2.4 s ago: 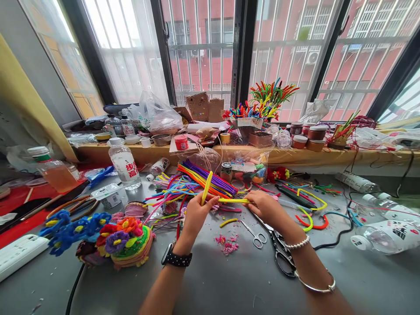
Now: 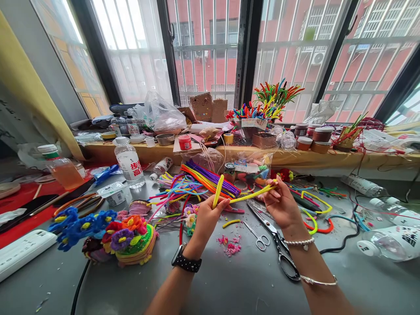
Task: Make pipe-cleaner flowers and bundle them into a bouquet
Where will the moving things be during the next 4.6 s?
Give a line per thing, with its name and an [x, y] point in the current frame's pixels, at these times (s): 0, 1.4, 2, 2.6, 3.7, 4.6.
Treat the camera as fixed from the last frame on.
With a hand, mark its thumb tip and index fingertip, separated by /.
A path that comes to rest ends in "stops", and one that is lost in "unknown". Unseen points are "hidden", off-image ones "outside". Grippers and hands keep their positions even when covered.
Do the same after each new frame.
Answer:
long yellow pipe cleaner: [255, 193] [248, 206] [245, 196] [250, 212] [251, 195] [230, 178]
short yellow pipe cleaner: [219, 190] [238, 206] [204, 187] [246, 212] [233, 204] [213, 192]
short yellow pipe cleaner: [217, 190] [237, 206] [203, 187] [244, 212] [231, 204] [211, 192]
left hand: [229, 199]/[229, 207] [244, 217]/[251, 226] [216, 194]/[220, 195] [254, 229]/[259, 239] [241, 220]/[240, 231] [227, 203]/[229, 208]
right hand: [277, 178]/[276, 183] [254, 186]/[253, 192] [259, 186]/[257, 195] [252, 188]/[254, 197] [261, 185]/[258, 185] [289, 257]/[291, 253]

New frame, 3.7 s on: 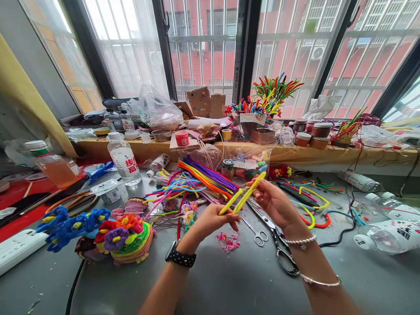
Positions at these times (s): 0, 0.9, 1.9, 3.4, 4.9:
long yellow pipe cleaner: [250, 192] [228, 175] [230, 174] [254, 197] [233, 177]
short yellow pipe cleaner: [231, 201] [210, 189] [209, 188] [229, 201] [209, 188]
short yellow pipe cleaner: [230, 201] [209, 189] [207, 188] [228, 201] [207, 188]
large black-handled scissors: [278, 243] [277, 238] [281, 210] [282, 211] [277, 223]
left hand: [239, 217]/[239, 228] [225, 200]/[227, 205] [224, 199]/[225, 203] [237, 218]/[237, 224] [222, 197]/[222, 202]
right hand: [260, 181]/[257, 182] [287, 252]/[289, 248] [299, 230]/[275, 228] [311, 233]/[280, 236] [275, 234]/[283, 238]

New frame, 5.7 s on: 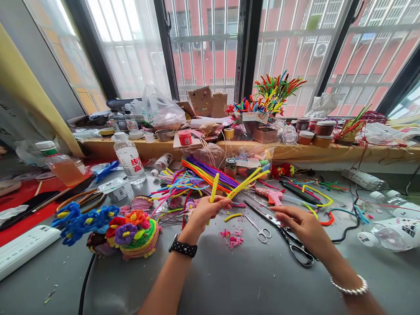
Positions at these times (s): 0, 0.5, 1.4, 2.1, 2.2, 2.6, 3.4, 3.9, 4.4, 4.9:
long yellow pipe cleaner: [247, 182] [263, 191] [256, 212] [255, 217] [255, 217] [255, 217] hidden hidden hidden hidden
short yellow pipe cleaner: [215, 187] [213, 185] [223, 184] [249, 196] [249, 197] [249, 203] [238, 203] stops
short yellow pipe cleaner: [214, 187] [211, 185] [221, 184] [231, 191] [228, 190] [228, 190] [226, 189] [225, 189] [217, 188] [218, 187]
left hand: [230, 200]/[231, 205] [223, 191]/[224, 196] [223, 190]/[229, 196] [234, 199]/[234, 210] [234, 201]/[235, 207] [238, 203]/[238, 205] [237, 204]/[235, 199] [234, 202]/[233, 204] [232, 199]/[231, 202] [235, 200]/[234, 198]
right hand: [277, 214]/[269, 211] [261, 188]/[259, 190] [257, 208]/[261, 214] [258, 193]/[257, 197] [258, 193]/[258, 197] [259, 194]/[257, 194] [243, 205]/[241, 207] [240, 208]/[238, 206] [239, 210]/[237, 203] [241, 209]/[237, 207]

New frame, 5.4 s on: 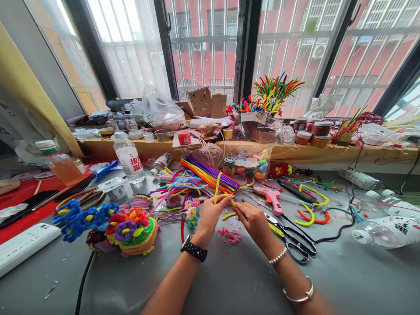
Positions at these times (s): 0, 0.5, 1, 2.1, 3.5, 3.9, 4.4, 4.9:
short yellow pipe cleaner: [233, 203] [236, 200] [240, 200] [237, 202] [235, 200] [233, 199] [233, 200] [236, 221]
short yellow pipe cleaner: [217, 187] [215, 186] [218, 187] [220, 187] [215, 185] [213, 184] [216, 185] [237, 202]
left hand: [233, 197]/[233, 199] [230, 195]/[230, 200] [233, 196]/[234, 199] [231, 197]/[231, 201] [229, 195]/[229, 200] [228, 194]/[228, 199] [230, 193]/[232, 199] [246, 217]/[239, 229]
right hand: [234, 209]/[231, 208] [246, 198]/[244, 202] [251, 196]/[250, 199] [246, 202]/[249, 204] [244, 204]/[240, 200] [244, 205]/[239, 201] [237, 207]/[233, 204] [241, 204]/[237, 205]

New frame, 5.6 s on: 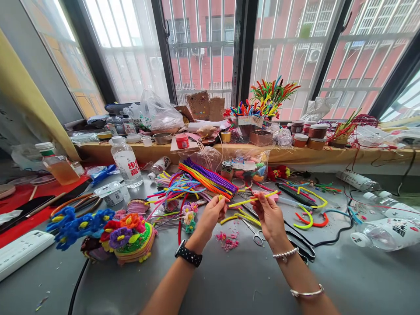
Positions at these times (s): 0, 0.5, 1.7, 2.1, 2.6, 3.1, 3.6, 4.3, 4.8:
short yellow pipe cleaner: [251, 200] [247, 200] [246, 201] [248, 204] [249, 204] [241, 196] [234, 207] stops
left hand: [228, 198]/[229, 204] [231, 202]/[231, 206] [231, 203]/[231, 202] [234, 206]/[234, 207] [242, 212]/[242, 212] [231, 205]/[231, 201] [231, 205]/[233, 199] [226, 201]/[230, 199] [225, 201]/[228, 200]
right hand: [261, 194]/[257, 195] [256, 197]/[255, 194] [258, 196]/[257, 194] [258, 195]/[259, 197] [259, 195]/[261, 197] [248, 200]/[247, 199] [241, 209]/[237, 209] [237, 214]/[235, 199] [239, 211]/[236, 205]

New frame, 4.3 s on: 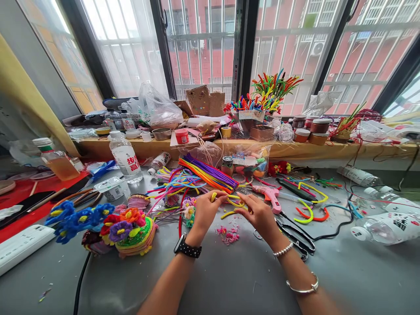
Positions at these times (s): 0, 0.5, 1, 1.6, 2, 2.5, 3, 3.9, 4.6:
short yellow pipe cleaner: [213, 197] [213, 196] [213, 196] [217, 199] [225, 198] [227, 197] [230, 195] [232, 194] [228, 191]
short yellow pipe cleaner: [234, 200] [233, 201] [233, 201] [243, 189] [240, 187] [231, 199] [233, 195] [234, 194] [230, 191]
left hand: [227, 196]/[230, 194] [225, 196]/[228, 195] [226, 196]/[229, 195] [222, 195]/[228, 188] [228, 194]/[233, 190] [229, 196]/[232, 193] [233, 200]/[236, 196] [236, 202]/[237, 204] [231, 198]/[233, 200]
right hand: [237, 209]/[235, 194] [239, 206]/[236, 200] [239, 206]/[236, 199] [251, 194]/[250, 189] [243, 198]/[242, 195] [235, 206]/[235, 200] [237, 204]/[236, 208] [236, 203]/[235, 209] [232, 210]/[232, 208]

